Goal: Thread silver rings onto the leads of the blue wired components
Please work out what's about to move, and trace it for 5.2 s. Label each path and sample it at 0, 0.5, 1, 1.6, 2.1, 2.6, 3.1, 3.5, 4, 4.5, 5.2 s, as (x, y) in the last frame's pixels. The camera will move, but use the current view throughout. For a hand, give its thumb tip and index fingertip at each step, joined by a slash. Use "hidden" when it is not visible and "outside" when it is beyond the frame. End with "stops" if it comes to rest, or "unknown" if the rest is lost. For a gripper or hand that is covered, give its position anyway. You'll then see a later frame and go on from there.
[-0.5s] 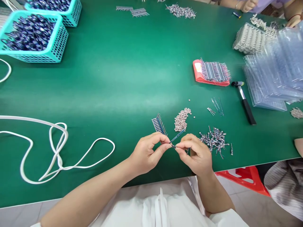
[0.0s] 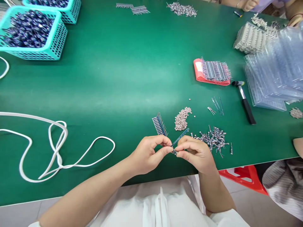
thin blue circuit board strip: (180, 136) (181, 137) (181, 137) (182, 130) (185, 142) (175, 125) (168, 116) (169, 116) (169, 115) (162, 113) (165, 112)
small blue wired component: (174, 151) (174, 152) (173, 152) (175, 147) (176, 154) (169, 138) (167, 134) (166, 134) (166, 133) (163, 132) (163, 132)
left hand: (170, 147)/(170, 152) (171, 147)/(171, 153) (171, 148)/(171, 154) (173, 149)/(173, 144) (175, 153)/(174, 158) (168, 138)/(166, 140) (166, 134)/(164, 136) (165, 133)/(162, 135) (164, 132)/(161, 133) (162, 131)/(158, 132) (162, 130)/(159, 135)
right hand: (177, 153)/(176, 151) (176, 153)/(175, 153) (175, 153)/(174, 153) (181, 147)/(179, 147) (182, 154)/(179, 154) (192, 142)/(187, 141) (184, 135)/(179, 134) (186, 137)/(182, 137) (184, 136)/(180, 135) (185, 135)/(180, 135) (186, 134)/(181, 133)

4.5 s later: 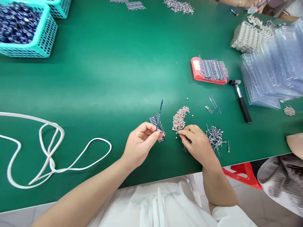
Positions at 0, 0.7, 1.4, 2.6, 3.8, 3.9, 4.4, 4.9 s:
thin blue circuit board strip: (160, 113) (163, 112) (166, 114) (175, 124) (177, 131) (176, 131) (169, 122) (175, 127)
small blue wired component: (161, 132) (161, 132) (162, 132) (170, 139) (174, 148) (174, 147) (170, 141) (171, 142)
left hand: (160, 131)/(155, 132) (159, 131)/(157, 135) (162, 130)/(158, 132) (166, 139)/(166, 139) (171, 146)/(170, 147) (171, 146)/(169, 146) (169, 139)/(168, 141) (168, 141)/(169, 142)
right hand: (183, 134)/(178, 134) (184, 133)/(179, 132) (182, 135)/(178, 137) (181, 140)/(178, 141) (182, 140)/(178, 138) (182, 140)/(179, 138) (178, 145)/(176, 146) (177, 145)/(175, 146)

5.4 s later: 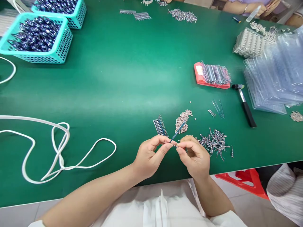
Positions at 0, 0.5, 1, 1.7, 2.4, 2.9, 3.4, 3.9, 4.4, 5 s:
thin blue circuit board strip: (178, 131) (180, 133) (181, 133) (183, 139) (183, 138) (185, 142) (184, 136) (180, 130) (170, 128) (170, 141)
small blue wired component: (174, 145) (174, 148) (174, 148) (174, 150) (174, 150) (174, 151) (174, 149) (175, 146) (173, 147) (171, 144)
left hand: (170, 144)/(172, 145) (171, 146)/(172, 148) (171, 147)/(172, 150) (169, 146)/(173, 150) (170, 147)/(173, 152) (171, 147)/(173, 153) (172, 147)/(174, 150) (175, 145)/(172, 146) (171, 143)/(171, 143) (167, 142)/(164, 147)
right hand: (179, 147)/(177, 149) (178, 150)/(177, 150) (177, 151)/(176, 151) (176, 152)/(174, 149) (175, 152)/(174, 150) (175, 153)/(174, 151) (175, 151)/(174, 149) (178, 150)/(176, 148) (178, 149)/(176, 150) (176, 147)/(174, 148)

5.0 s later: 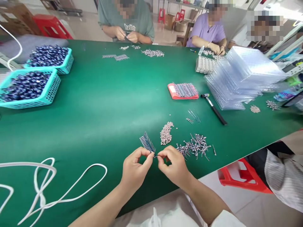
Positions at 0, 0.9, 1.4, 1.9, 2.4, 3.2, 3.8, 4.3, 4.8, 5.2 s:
thin blue circuit board strip: (152, 153) hidden hidden hidden (197, 113) (192, 116) stops
blue panel of wired components: (148, 143) (148, 143) (148, 143) (148, 143) (148, 143) (147, 146) (150, 146) (150, 150) (156, 144) (157, 147)
small blue wired component: (156, 156) (162, 151) hidden hidden hidden hidden hidden hidden hidden hidden
left hand: (151, 155)/(150, 160) (151, 148)/(151, 153) (151, 149)/(151, 150) (162, 165)/(164, 165) (157, 155)/(158, 152) (142, 143)/(143, 136) (145, 146)/(145, 137) (144, 146)/(141, 145) (145, 144)/(140, 143) (149, 149)/(145, 143)
right hand: (161, 157)/(159, 158) (168, 151)/(166, 153) (183, 150)/(179, 147) (174, 151)/(172, 154) (196, 113)/(198, 109) (163, 156)/(159, 155) (155, 157)/(154, 150) (155, 159)/(154, 147) (164, 149)/(164, 149) (166, 152)/(162, 145)

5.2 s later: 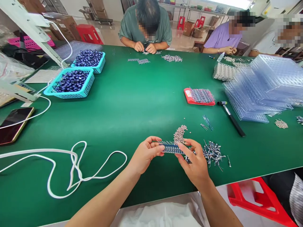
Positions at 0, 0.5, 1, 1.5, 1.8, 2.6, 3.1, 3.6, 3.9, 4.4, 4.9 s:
blue panel of wired components: (171, 148) (171, 149) (168, 154) (167, 156) (166, 154) (166, 155) (172, 157) stops
left hand: (166, 147)/(161, 141) (168, 153)/(166, 137) (167, 149)/(165, 146) (171, 146)/(169, 147) (169, 144)/(166, 146) (168, 144)/(167, 147) (172, 152)/(171, 154) (171, 151)/(171, 153) (173, 153)/(171, 154) (172, 159)/(175, 158) (173, 160)/(176, 159)
right hand: (181, 153)/(178, 146) (176, 156)/(173, 155) (166, 163)/(165, 166) (195, 147)/(192, 147) (185, 148)/(181, 150) (180, 151)/(180, 155) (180, 151)/(179, 152) (179, 150)/(179, 150) stops

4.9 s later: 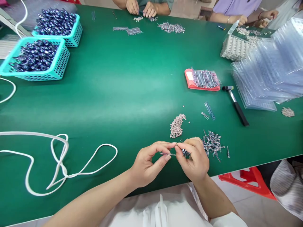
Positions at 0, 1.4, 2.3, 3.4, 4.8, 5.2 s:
blue panel of wired components: (168, 154) (169, 156) (168, 155) (167, 155) (163, 165) (163, 165)
left hand: (168, 156)/(171, 156) (171, 153)/(171, 152) (169, 152)/(169, 152) (168, 153)/(169, 153) (168, 156)/(167, 163) (167, 156)/(167, 164)
right hand: (178, 146)/(177, 145) (177, 152)/(177, 154) (175, 152)/(174, 152) (174, 153)/(173, 153) (170, 159)/(170, 158) (169, 159)/(169, 158)

